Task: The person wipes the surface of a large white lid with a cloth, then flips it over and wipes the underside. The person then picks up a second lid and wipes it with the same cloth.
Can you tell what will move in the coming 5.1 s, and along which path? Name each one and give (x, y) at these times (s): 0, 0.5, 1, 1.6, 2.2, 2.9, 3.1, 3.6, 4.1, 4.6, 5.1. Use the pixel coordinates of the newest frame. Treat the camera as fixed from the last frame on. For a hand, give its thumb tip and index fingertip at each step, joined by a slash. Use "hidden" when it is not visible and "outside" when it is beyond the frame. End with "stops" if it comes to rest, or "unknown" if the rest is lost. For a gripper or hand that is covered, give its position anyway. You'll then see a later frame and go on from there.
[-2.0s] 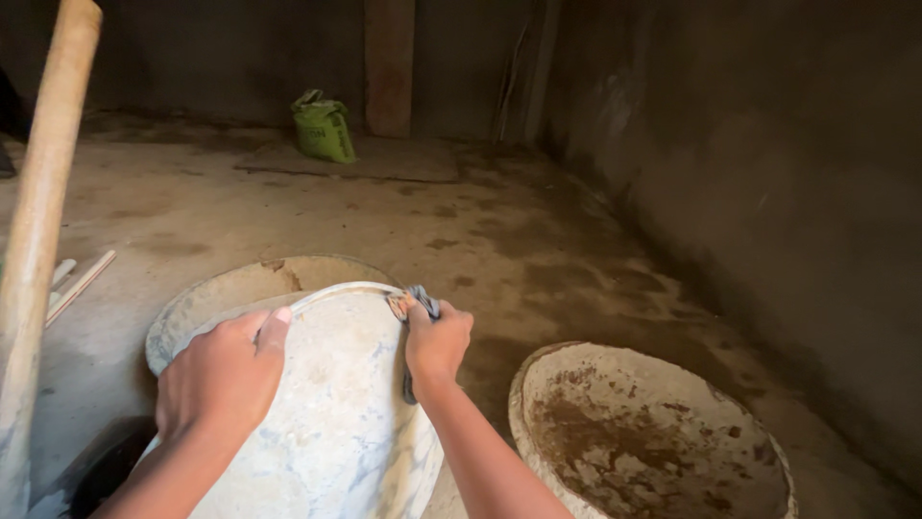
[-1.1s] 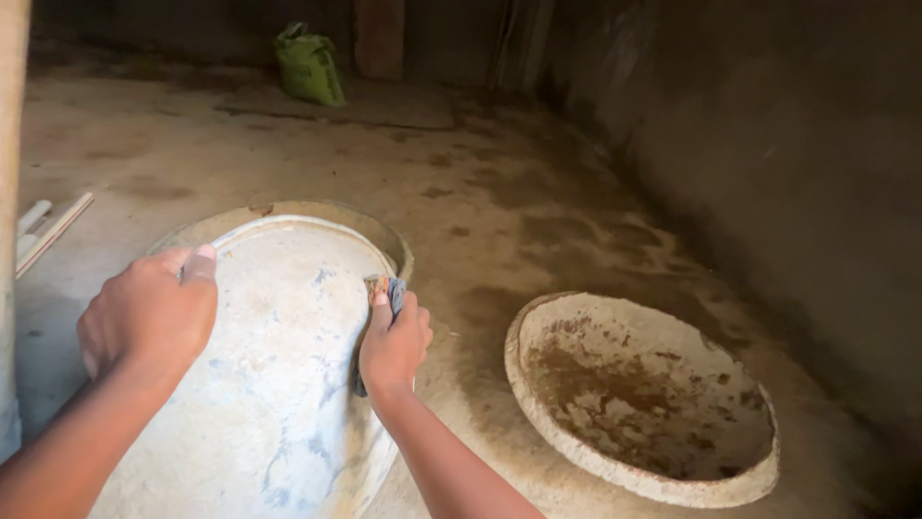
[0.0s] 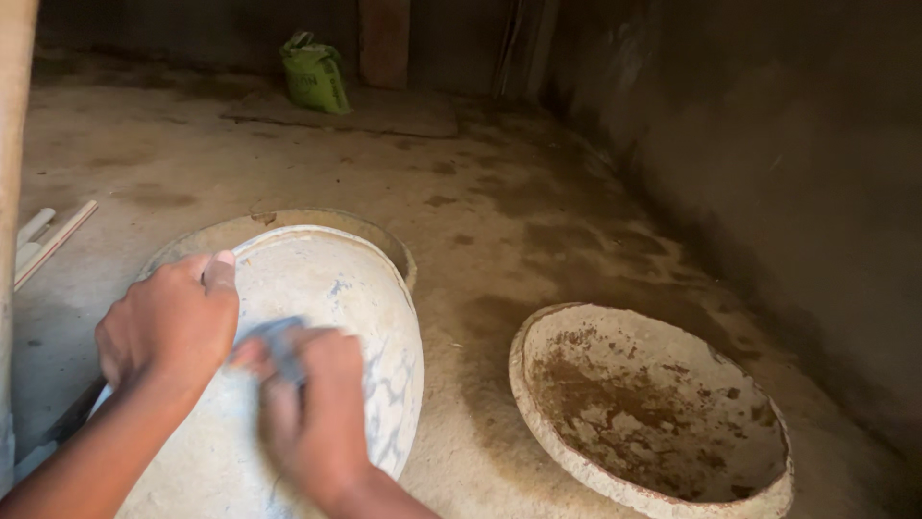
large white lid: (267, 386) (275, 384) (272, 380) (273, 388) (268, 387) (281, 394) (280, 389) (283, 393) (294, 382) (291, 379) (276, 368)
blue-grey cloth: (277, 346) (430, 316) (295, 329) (407, 301) (435, 324) (336, 239) (381, 241) (379, 241) (293, 275) (322, 246) (408, 260)
left hand: (224, 261)/(219, 275) (246, 258)/(243, 269) (242, 260)/(240, 278) (238, 262)/(235, 277) (228, 265)/(219, 275) (251, 265)/(237, 292) (254, 274)/(234, 274) (211, 304)/(211, 313) (276, 244)/(261, 288) (265, 257)/(252, 266) (222, 268)/(204, 276)
right hand: (286, 373)/(271, 354) (416, 307)/(410, 304) (291, 354)/(299, 335) (388, 299)/(384, 296) (420, 305)/(420, 310) (319, 263)/(325, 245) (364, 244)/(373, 239) (357, 248)/(376, 230) (278, 292)/(298, 260) (325, 258)/(341, 248) (394, 255)/(393, 255)

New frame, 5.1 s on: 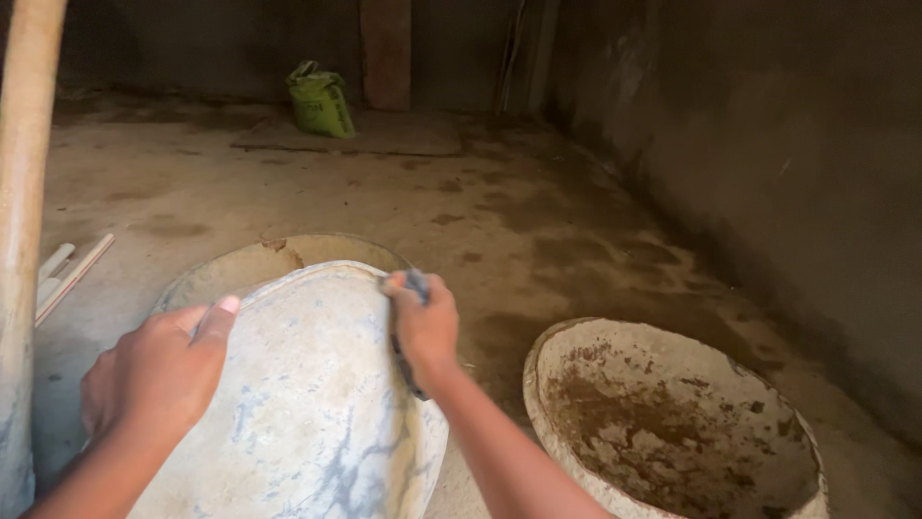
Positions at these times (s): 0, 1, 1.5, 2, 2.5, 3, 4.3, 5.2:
large white lid: (281, 407) (284, 400) (289, 397) (276, 399) (281, 400) (280, 402) (298, 399) (305, 404)
blue-grey cloth: (412, 291) (386, 274) (366, 301) (287, 335) (420, 315) (289, 320) (416, 300) (394, 278)
left hand: (227, 309)/(210, 316) (242, 303)/(221, 308) (268, 293)/(254, 314) (244, 299)/(232, 305) (243, 304)/(229, 309) (242, 306)/(229, 312) (264, 301)/(254, 312) (288, 316)/(269, 319)
right hand: (397, 287)/(396, 287) (382, 282)/(377, 274) (379, 297)/(377, 266) (261, 427)/(281, 339) (413, 318)/(413, 308) (284, 346)/(293, 316) (410, 294)/(416, 292) (386, 279)/(404, 270)

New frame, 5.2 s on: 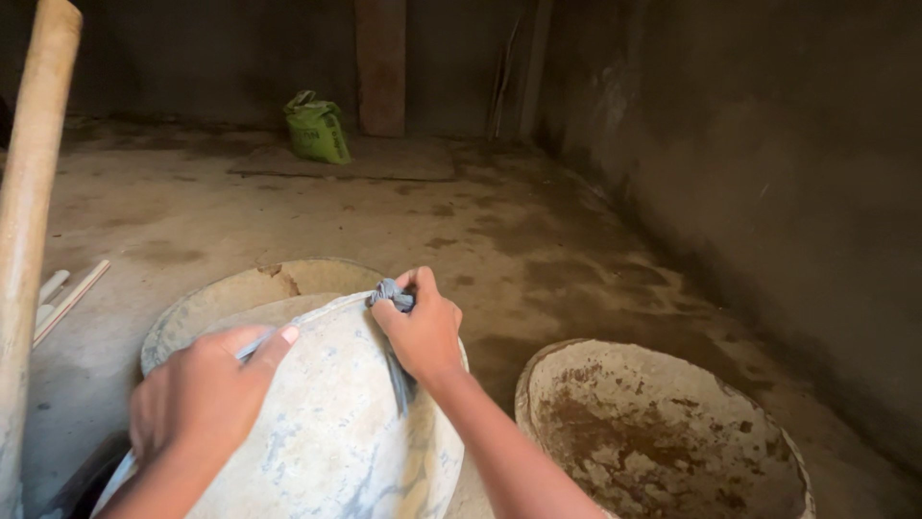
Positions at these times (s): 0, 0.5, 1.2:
large white lid: (303, 425) (328, 412) (314, 416)
blue-grey cloth: (389, 301) (354, 291) (328, 309)
left hand: (287, 340)/(268, 343) (253, 348)/(246, 369) (305, 299)/(298, 316)
right hand: (381, 302)/(399, 294) (336, 302)/(355, 275) (323, 322)/(328, 303)

